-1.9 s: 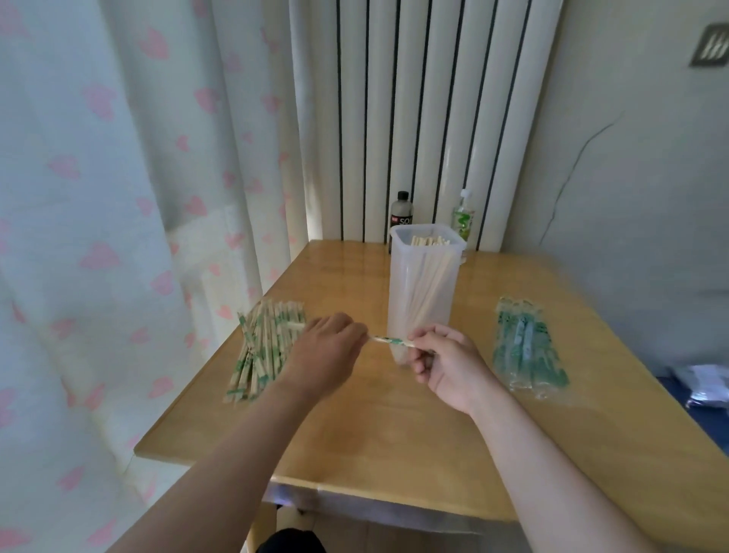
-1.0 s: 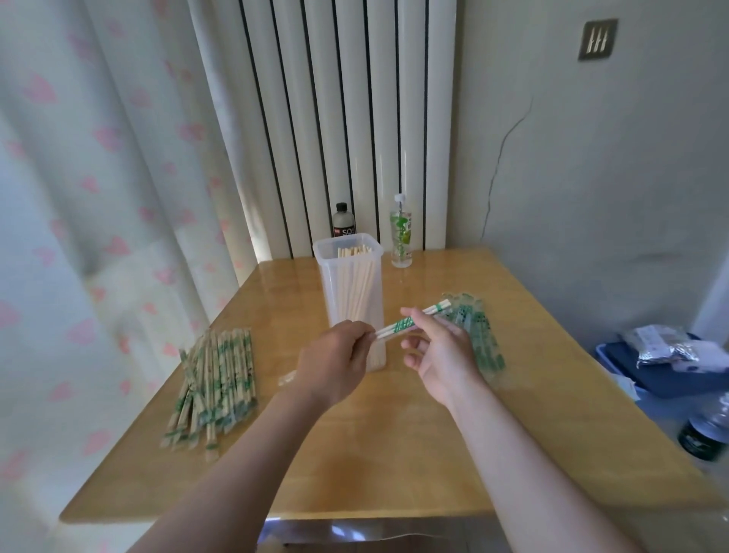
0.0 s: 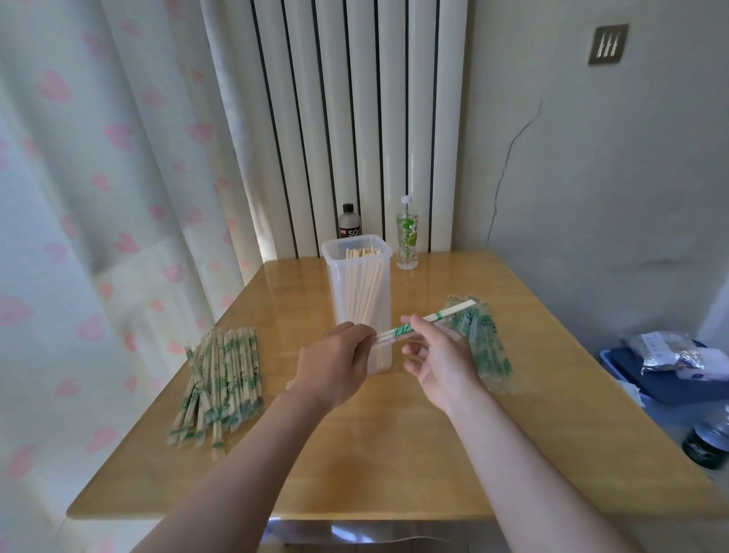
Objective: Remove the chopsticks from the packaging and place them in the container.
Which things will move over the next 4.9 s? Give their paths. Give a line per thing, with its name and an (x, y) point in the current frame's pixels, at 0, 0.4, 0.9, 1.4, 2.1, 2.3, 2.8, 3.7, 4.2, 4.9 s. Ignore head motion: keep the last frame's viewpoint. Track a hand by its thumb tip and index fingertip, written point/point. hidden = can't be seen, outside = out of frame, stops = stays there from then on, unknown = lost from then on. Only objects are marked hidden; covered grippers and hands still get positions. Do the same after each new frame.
pair of wooden chopsticks: (404, 330) (417, 324) (410, 330) (434, 337) (411, 209) (380, 232) hidden hidden hidden hidden
clear green-printed chopstick wrapper: (374, 340) (373, 340) (377, 345) (289, 321) (282, 283) (280, 291) (314, 320) (454, 335) (461, 346) hidden
left hand: (368, 334)/(374, 337) (364, 335)/(371, 336) (386, 340)/(388, 338) (311, 304)/(316, 308) (283, 264)/(291, 261) (279, 275)/(286, 273) (317, 292)/(320, 293) (459, 321)/(454, 324) (467, 324)/(466, 329) (412, 355)/(413, 366)
right hand: (406, 323)/(398, 324) (407, 321)/(400, 324) (398, 330)/(393, 334) (463, 323)/(453, 326) (435, 196)/(423, 201) (394, 207)/(391, 230) (409, 230)/(398, 238) (534, 354)/(534, 367) (530, 354)/(529, 361) (513, 350)/(511, 362)

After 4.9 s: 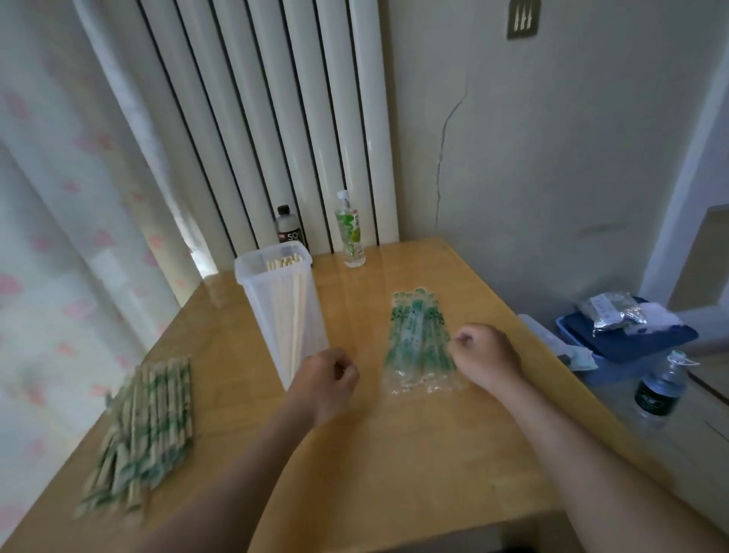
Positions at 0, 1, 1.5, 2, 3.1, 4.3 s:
pair of wooden chopsticks: hidden hidden hidden (98, 438) (203, 387) (242, 367)
clear green-printed chopstick wrapper: hidden hidden hidden (98, 438) (203, 387) (242, 370)
left hand: (351, 366)/(352, 378) (110, 450)/(106, 431) (125, 452)/(112, 434) (107, 466)/(103, 437) (145, 415)/(134, 403) (245, 353)/(245, 362)
right hand: (455, 344)/(454, 356) (192, 424)/(188, 441) (196, 428)/(184, 439) (198, 425)/(185, 438) (247, 353)/(247, 356) (251, 393)/(250, 400)

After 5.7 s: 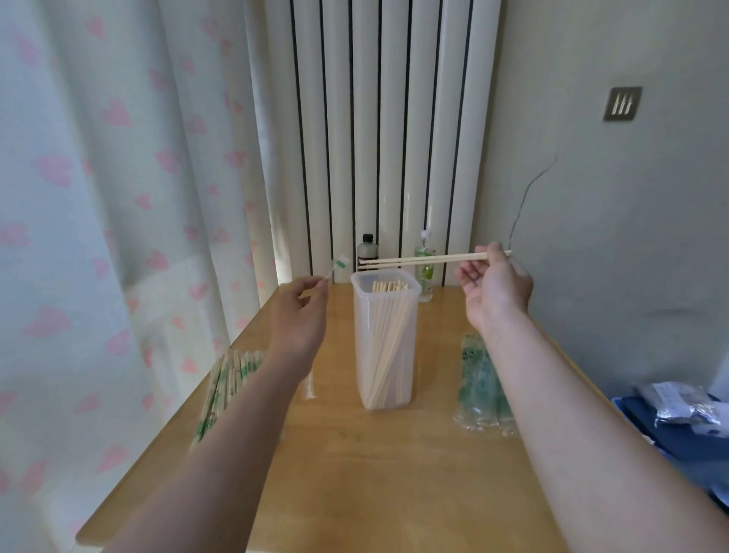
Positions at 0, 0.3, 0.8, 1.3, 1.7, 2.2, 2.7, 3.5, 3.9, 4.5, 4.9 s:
pair of wooden chopsticks: (434, 259) (413, 283) hidden hidden hidden hidden hidden hidden hidden hidden hidden
clear green-printed chopstick wrapper: (310, 308) (313, 309) (357, 322) (455, 364) (465, 370) (465, 376) hidden hidden hidden hidden hidden
left hand: (322, 276)/(327, 278) (322, 284)/(331, 288) (366, 303)/(377, 299) (462, 355)/(466, 368) (474, 346)/(473, 356) (473, 345)/(473, 353) (470, 357)/(476, 364) (295, 408)/(293, 411) (244, 421)/(237, 406) (221, 438)/(224, 402) (222, 436)/(230, 404)
right hand: (488, 247)/(474, 254) (435, 242)/(428, 256) (417, 269)/(412, 282) (512, 304)/(507, 308) (557, 398)/(552, 408) (551, 397)/(548, 405) (554, 399)/(548, 405) (360, 418)/(355, 432) (291, 407)/(282, 417) (238, 428)/(269, 439) (267, 419)/(277, 427)

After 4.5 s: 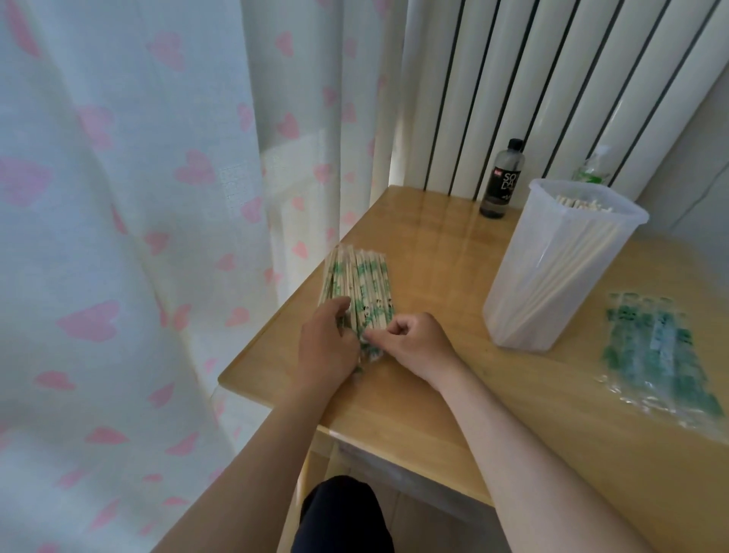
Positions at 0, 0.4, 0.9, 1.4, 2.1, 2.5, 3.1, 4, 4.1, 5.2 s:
pair of wooden chopsticks: hidden (383, 301) (407, 292) (471, 336) (537, 325) (567, 322) (586, 317) (588, 323) (589, 327) (722, 171)
clear green-printed chopstick wrapper: hidden (383, 301) (407, 292) (471, 336) (537, 325) (564, 322) (563, 320) (556, 325) (549, 327) (484, 195)
left hand: (342, 331)/(346, 297) (343, 329)/(351, 300) (347, 326)/(355, 303) (413, 329)/(411, 305) (531, 324)/(495, 358) (547, 317)/(506, 347) (553, 317)/(510, 344) (582, 319)/(573, 327) (576, 321)/(570, 332) (493, 158)/(500, 177)
right hand: (362, 328)/(391, 346) (390, 326)/(403, 338) (431, 330)/(412, 315) (513, 345)/(506, 343) (576, 305)/(554, 305) (621, 301)/(595, 299) (610, 305)/(584, 302) (609, 308)/(583, 310) (651, 309)/(612, 309) outside

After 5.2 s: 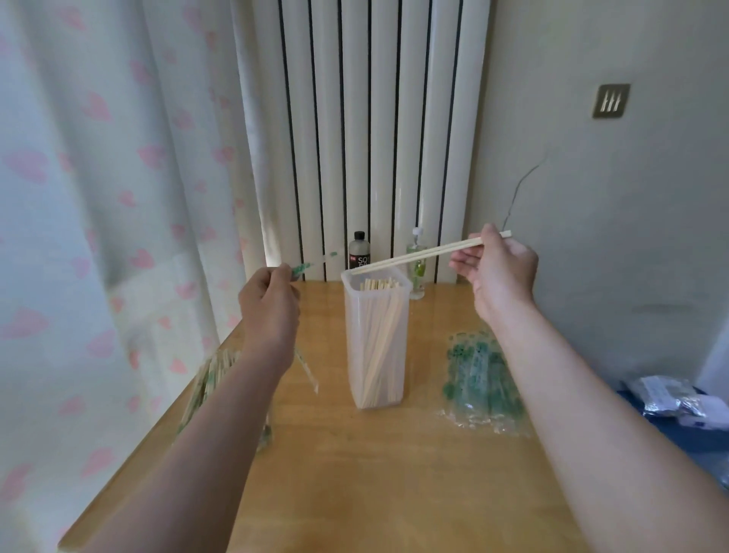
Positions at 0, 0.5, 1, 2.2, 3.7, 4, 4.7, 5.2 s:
clear green-printed chopstick wrapper: (285, 296) (285, 310) (347, 316) (455, 371) hidden hidden hidden hidden
left hand: (284, 270)/(292, 282) (286, 290)/(293, 305) (349, 297)/(354, 310) (466, 352)/(465, 357) (268, 405)/(268, 404) (219, 428)/(223, 414) (236, 427)/(244, 411) (236, 425)/(243, 414)
right hand: (486, 230)/(469, 245) (397, 258)/(395, 265) (439, 271)/(419, 273) (543, 391)/(540, 397) (322, 421)/(318, 436) (266, 413)/(260, 423) (259, 424)/(259, 436) (279, 421)/(260, 412)

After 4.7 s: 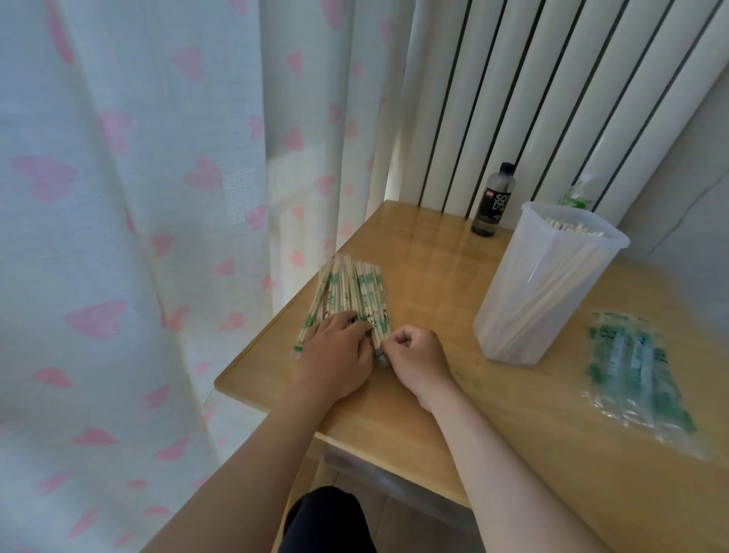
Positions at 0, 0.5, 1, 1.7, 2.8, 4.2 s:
pair of wooden chopsticks: (379, 312) (386, 316) (455, 303) (529, 335) (548, 334) (660, 195)
clear green-printed chopstick wrapper: (379, 312) (386, 316) (455, 303) (526, 335) (504, 330) (476, 218)
left hand: (364, 336)/(370, 322) (364, 335)/(368, 325) (363, 332)/(361, 316) (503, 340)/(486, 355) (558, 329)/(552, 333) (507, 192)/(509, 216)
right hand: (387, 341)/(387, 352) (409, 345)/(392, 331) (448, 303)/(448, 295) (585, 324)/(588, 324) (618, 331)/(602, 329) outside

